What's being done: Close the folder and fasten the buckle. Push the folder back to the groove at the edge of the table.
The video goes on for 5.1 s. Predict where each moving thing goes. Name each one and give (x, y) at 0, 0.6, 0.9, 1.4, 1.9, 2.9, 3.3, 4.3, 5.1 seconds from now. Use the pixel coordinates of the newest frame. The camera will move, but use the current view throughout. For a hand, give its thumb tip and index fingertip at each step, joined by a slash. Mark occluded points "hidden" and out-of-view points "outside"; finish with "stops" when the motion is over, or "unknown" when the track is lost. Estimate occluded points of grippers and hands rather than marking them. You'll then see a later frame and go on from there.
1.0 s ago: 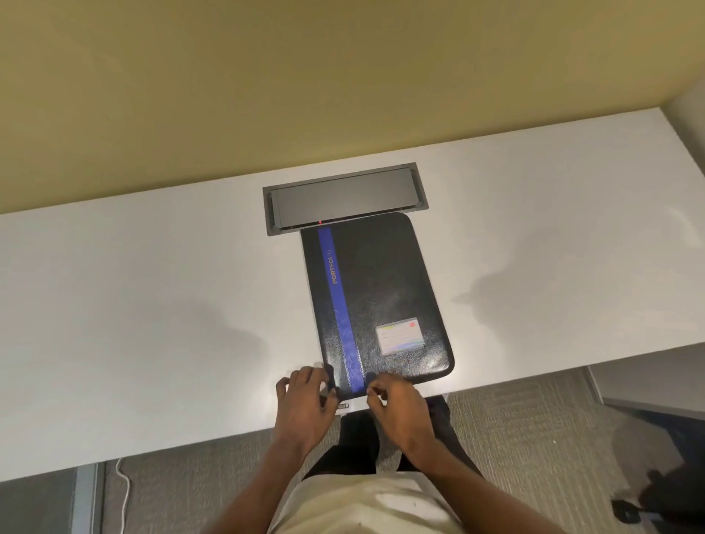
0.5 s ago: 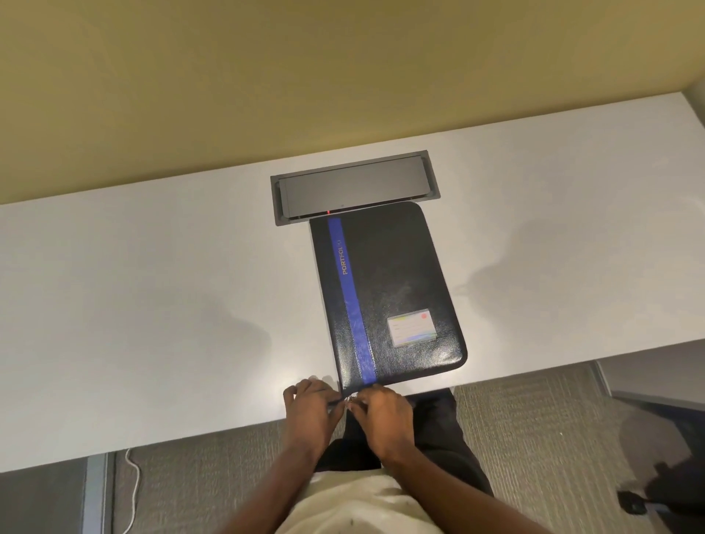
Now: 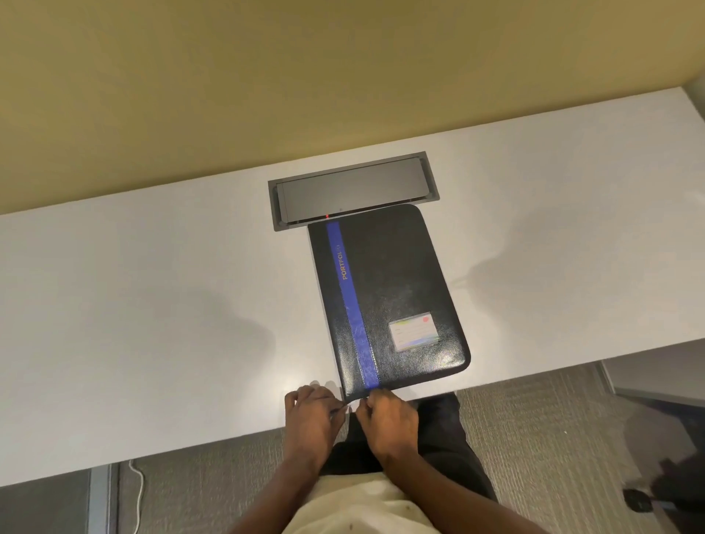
black zip portfolio folder with blue stripe: (388, 298) (388, 299) (391, 299) (389, 299) (391, 299) (388, 295) (389, 296) (387, 288) (387, 284)
left hand: (346, 415)/(344, 418) (344, 413)/(344, 416) (377, 413)/(370, 386) (417, 391)/(416, 346) (414, 385)/(420, 342) (401, 400)/(409, 349) (402, 296)/(396, 265) (388, 213)/(374, 203) (390, 218)/(382, 208)
right hand: (361, 416)/(373, 422) (441, 384)/(447, 389) (437, 387)/(446, 397) (429, 389)/(429, 395) (476, 364)/(481, 370) (446, 250)/(450, 255) (446, 254)/(453, 261) (438, 221)/(440, 225) (384, 199)/(380, 196)

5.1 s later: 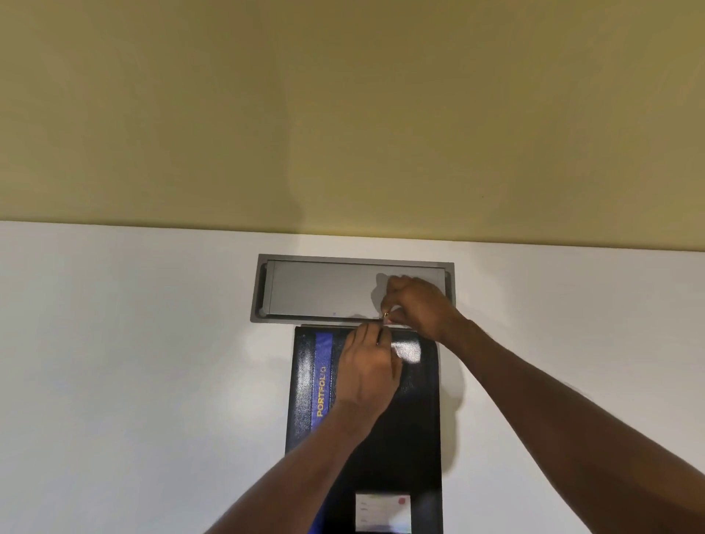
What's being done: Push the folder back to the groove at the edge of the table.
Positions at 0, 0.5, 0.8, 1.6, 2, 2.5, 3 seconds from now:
black zip portfolio folder with blue stripe: (366, 437) (368, 437) (367, 439) (363, 468) (366, 466) (364, 462) (313, 406)
left hand: (390, 354)/(385, 333) (403, 363)/(393, 340) unknown
right hand: (389, 321)/(386, 314) (325, 314)/(324, 313) (321, 317)/(315, 309) (380, 408)/(402, 367) (400, 484)/(443, 443) (404, 497)/(435, 468) (355, 435)/(386, 409)

